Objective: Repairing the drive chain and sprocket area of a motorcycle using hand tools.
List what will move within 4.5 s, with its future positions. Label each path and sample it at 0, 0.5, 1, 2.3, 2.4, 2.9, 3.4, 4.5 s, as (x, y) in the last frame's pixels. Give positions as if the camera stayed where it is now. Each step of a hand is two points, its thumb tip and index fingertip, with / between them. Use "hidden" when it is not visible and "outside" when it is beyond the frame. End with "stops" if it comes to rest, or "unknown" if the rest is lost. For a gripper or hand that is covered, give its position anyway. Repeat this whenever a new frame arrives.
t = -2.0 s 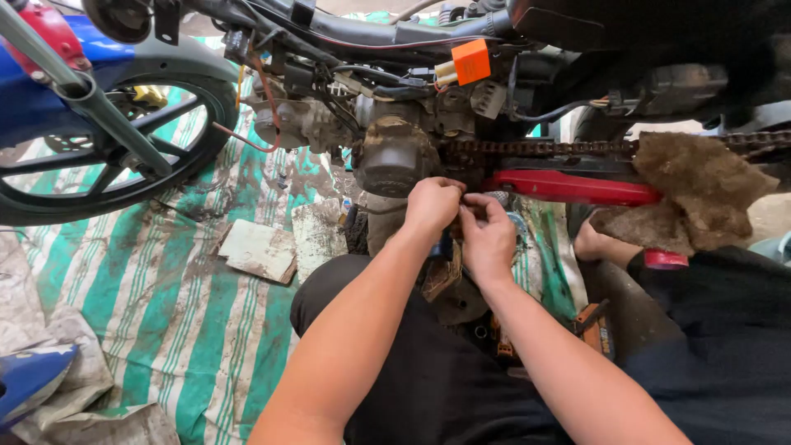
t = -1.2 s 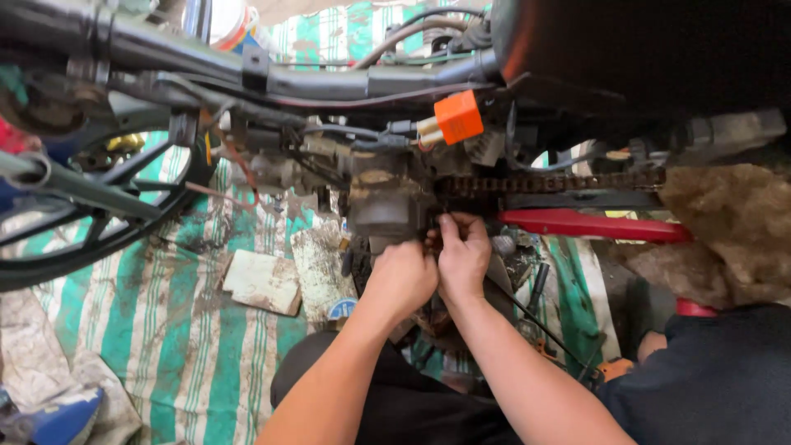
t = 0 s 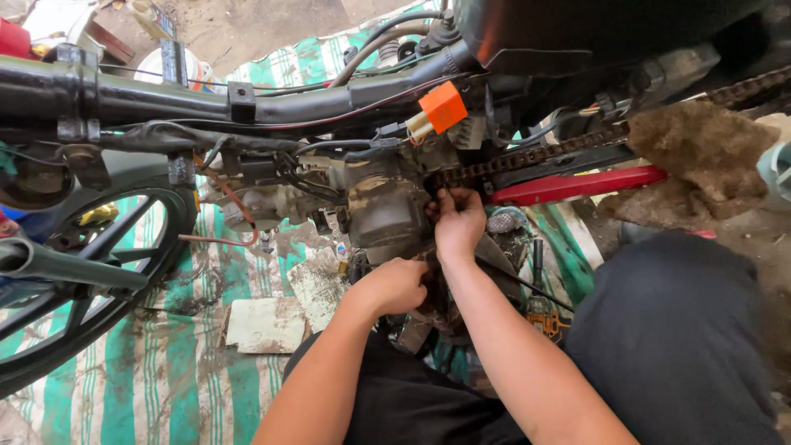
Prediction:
left hand: (422, 285)/(422, 284) (418, 275)/(410, 290) (418, 273)/(419, 267) (412, 273)/(419, 261) stops

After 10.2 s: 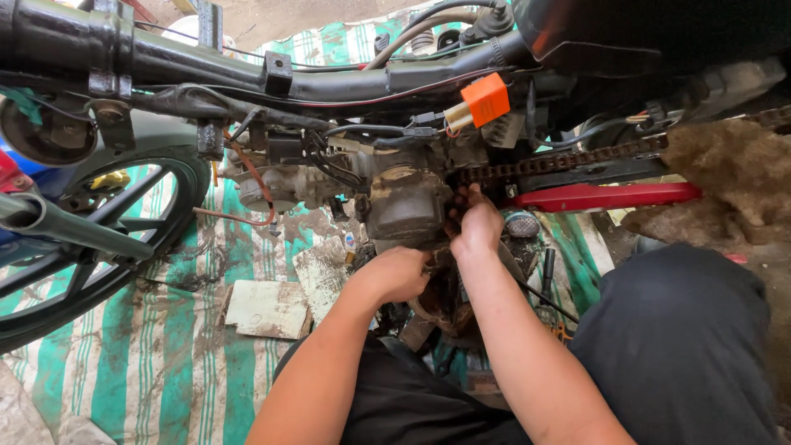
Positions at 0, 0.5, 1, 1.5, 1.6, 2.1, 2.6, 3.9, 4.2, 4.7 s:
left hand: (423, 270)/(424, 264) (423, 270)/(426, 261) (423, 271)/(426, 259) (421, 271)/(426, 259) (421, 271)/(426, 258) (424, 275)/(425, 266) (419, 272)/(424, 263) (426, 276)/(425, 269) (424, 285)/(412, 292) (437, 296)/(437, 298)
right hand: (479, 184)/(464, 190) (479, 188)/(464, 188) (473, 184)/(464, 191) (472, 183)/(468, 192) (473, 184)/(469, 192) (480, 182)/(472, 189) (473, 188)/(472, 192) (461, 207)/(467, 200) (451, 279)/(450, 269) (518, 309)/(514, 308)

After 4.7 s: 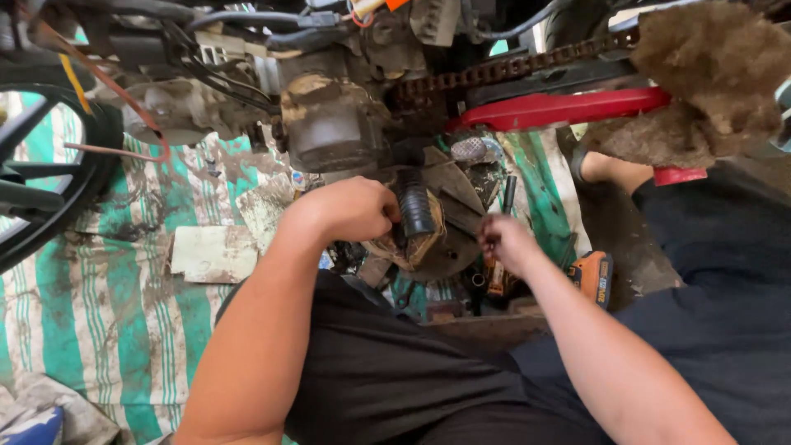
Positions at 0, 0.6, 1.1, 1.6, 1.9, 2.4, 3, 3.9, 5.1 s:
black ratchet wrench with socket: (462, 229) (456, 233) (470, 221) (448, 187) (448, 175) (444, 156) (440, 163) (433, 165) (355, 191)
left hand: (385, 223)/(389, 226) (389, 238)/(399, 236) (406, 234)/(406, 237) (426, 167)/(430, 170) (435, 152)/(419, 155) (453, 141)/(440, 137) (439, 141)/(427, 138) (424, 135)/(410, 140) (336, 204)/(338, 210)
right hand: (485, 228)/(481, 228) (461, 253)/(468, 231) (484, 245)/(500, 253) (460, 225)/(474, 239) (458, 201)/(471, 214) (433, 186)/(432, 189) (434, 184)/(434, 195) (433, 184)/(445, 195) (399, 123)/(407, 114)

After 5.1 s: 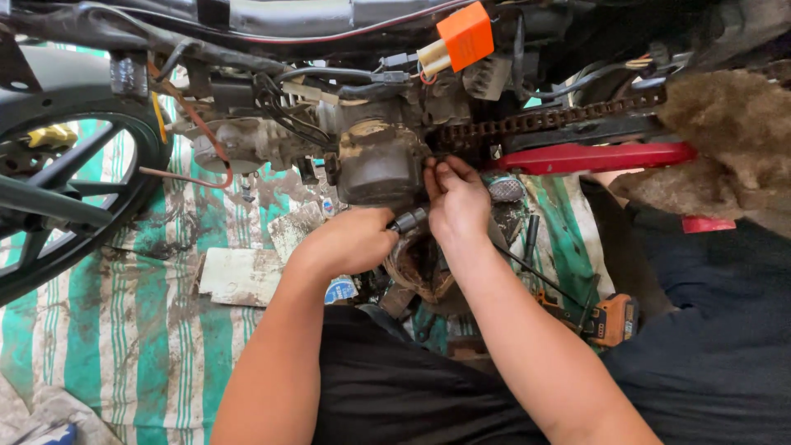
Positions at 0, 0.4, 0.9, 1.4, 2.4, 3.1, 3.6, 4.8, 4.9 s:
right hand: (443, 165)/(450, 158) (458, 155)/(467, 159) (454, 153)/(463, 160) (452, 155)/(456, 162) (454, 148)/(452, 158) stops

